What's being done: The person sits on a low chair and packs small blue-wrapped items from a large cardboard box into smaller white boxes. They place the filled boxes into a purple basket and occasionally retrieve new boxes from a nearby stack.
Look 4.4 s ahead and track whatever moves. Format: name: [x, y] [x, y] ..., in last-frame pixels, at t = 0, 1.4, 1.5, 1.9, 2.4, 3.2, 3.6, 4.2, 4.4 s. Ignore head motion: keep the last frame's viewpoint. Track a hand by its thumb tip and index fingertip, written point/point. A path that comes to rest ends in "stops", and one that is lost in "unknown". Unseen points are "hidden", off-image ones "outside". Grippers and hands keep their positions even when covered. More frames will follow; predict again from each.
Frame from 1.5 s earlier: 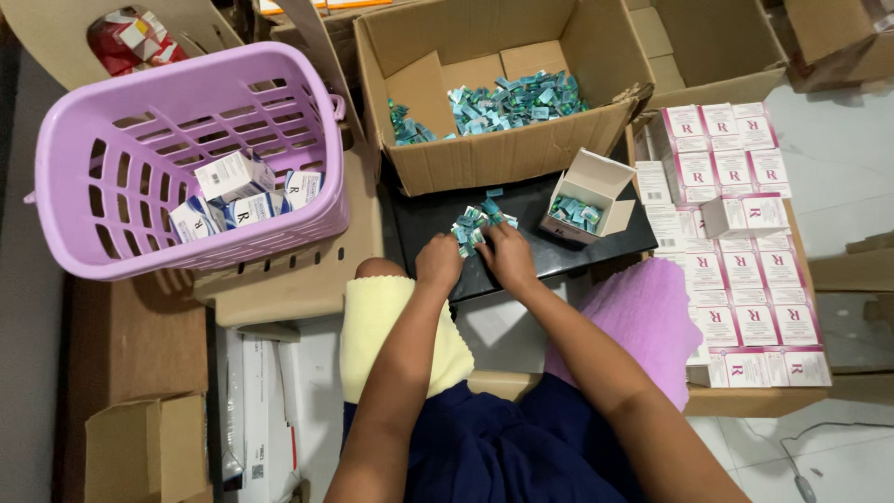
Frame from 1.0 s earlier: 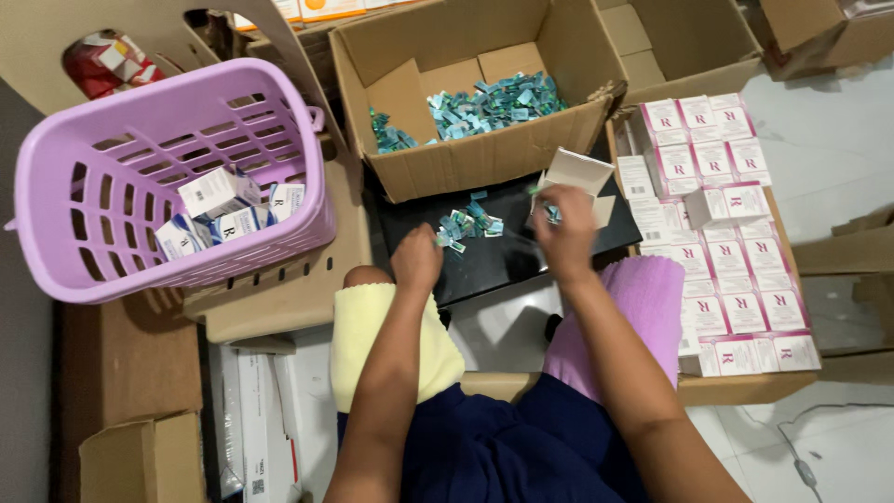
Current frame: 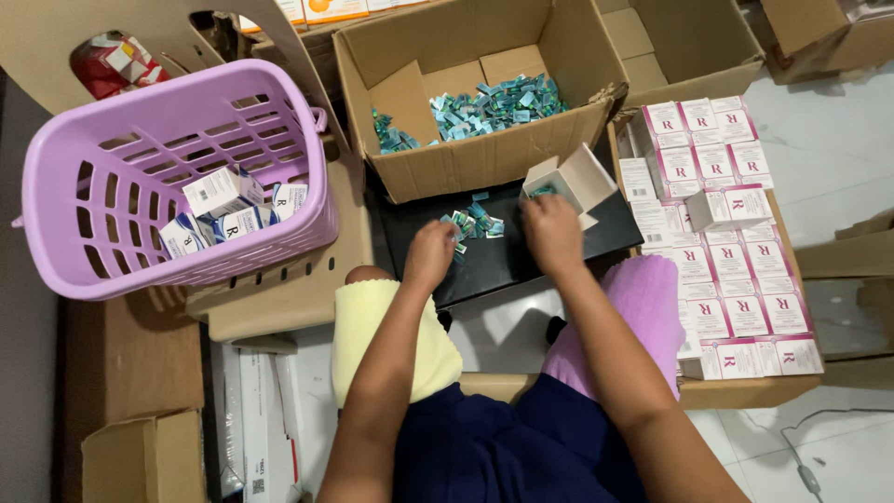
small open white box: [564, 193] [553, 206] [554, 206] [555, 204] [554, 193] stops
left hand: [454, 242]/[457, 233] [476, 252]/[469, 248] [477, 250]/[470, 246] [504, 230]/[500, 221] [474, 229]/[476, 220] [458, 258]/[456, 253] [460, 247]/[453, 244] [521, 206]/[520, 185] [462, 248]/[459, 235]
right hand: [529, 219]/[529, 213] [577, 196]/[581, 186] [576, 195]/[580, 185] [581, 195]/[583, 182] [532, 222]/[528, 211] [474, 248]/[472, 233] [521, 210]/[520, 205] [552, 209]/[550, 199] [504, 238]/[498, 224]

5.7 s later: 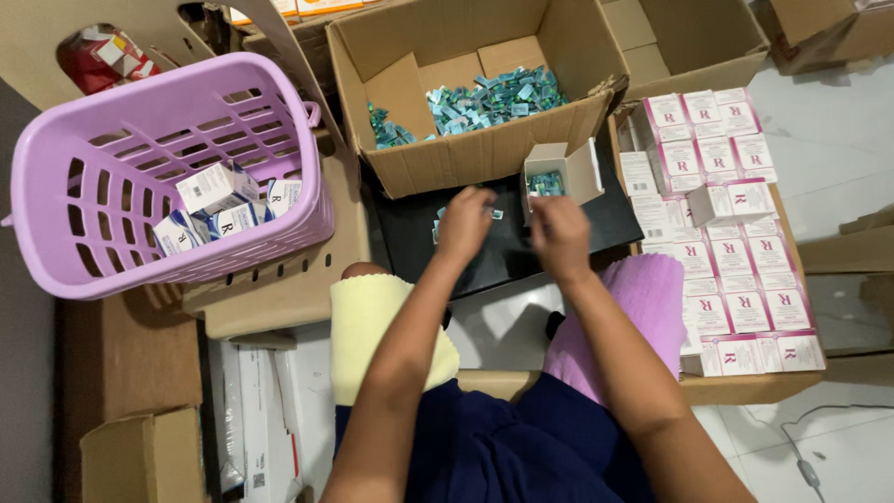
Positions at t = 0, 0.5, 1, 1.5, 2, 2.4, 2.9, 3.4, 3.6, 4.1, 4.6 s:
left hand: [490, 210]/[494, 200] [466, 243]/[462, 240] [487, 213]/[485, 208] [473, 218]/[479, 206] [473, 228]/[471, 223] [499, 198]/[497, 192] [467, 219]/[467, 205] [442, 234]/[429, 227] [442, 232]/[433, 226] [527, 199]/[522, 187] [441, 243]/[433, 235]
right hand: [535, 209]/[532, 200] [491, 231]/[491, 229] [550, 194]/[553, 181] [504, 226]/[494, 206] [504, 218]/[504, 212] [551, 189]/[557, 179] [496, 232]/[494, 224] [478, 229]/[474, 223] [543, 194]/[543, 185] [564, 190]/[564, 182] [465, 241]/[459, 226]

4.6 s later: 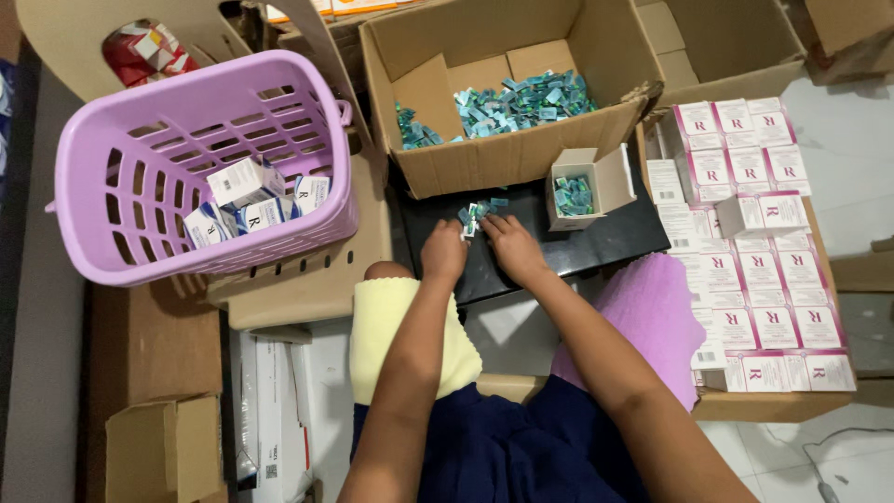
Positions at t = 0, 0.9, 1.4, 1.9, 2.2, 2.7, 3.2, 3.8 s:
small blue-wrapped packet: hidden hidden hidden [481, 221] [543, 183] hidden hidden hidden
left hand: [466, 241]/[459, 233] [579, 187]/[576, 176] [478, 233]/[471, 225] [485, 225]/[478, 225] [544, 191]/[539, 185] [479, 221]/[475, 204] [477, 237]/[478, 226] [509, 242]/[508, 236]
right hand: [492, 240]/[487, 224] [605, 187]/[607, 177] [494, 230]/[488, 210] [550, 198]/[548, 187] [598, 189]/[599, 177] [512, 230]/[502, 212] [490, 244]/[480, 227] [595, 184]/[598, 172]

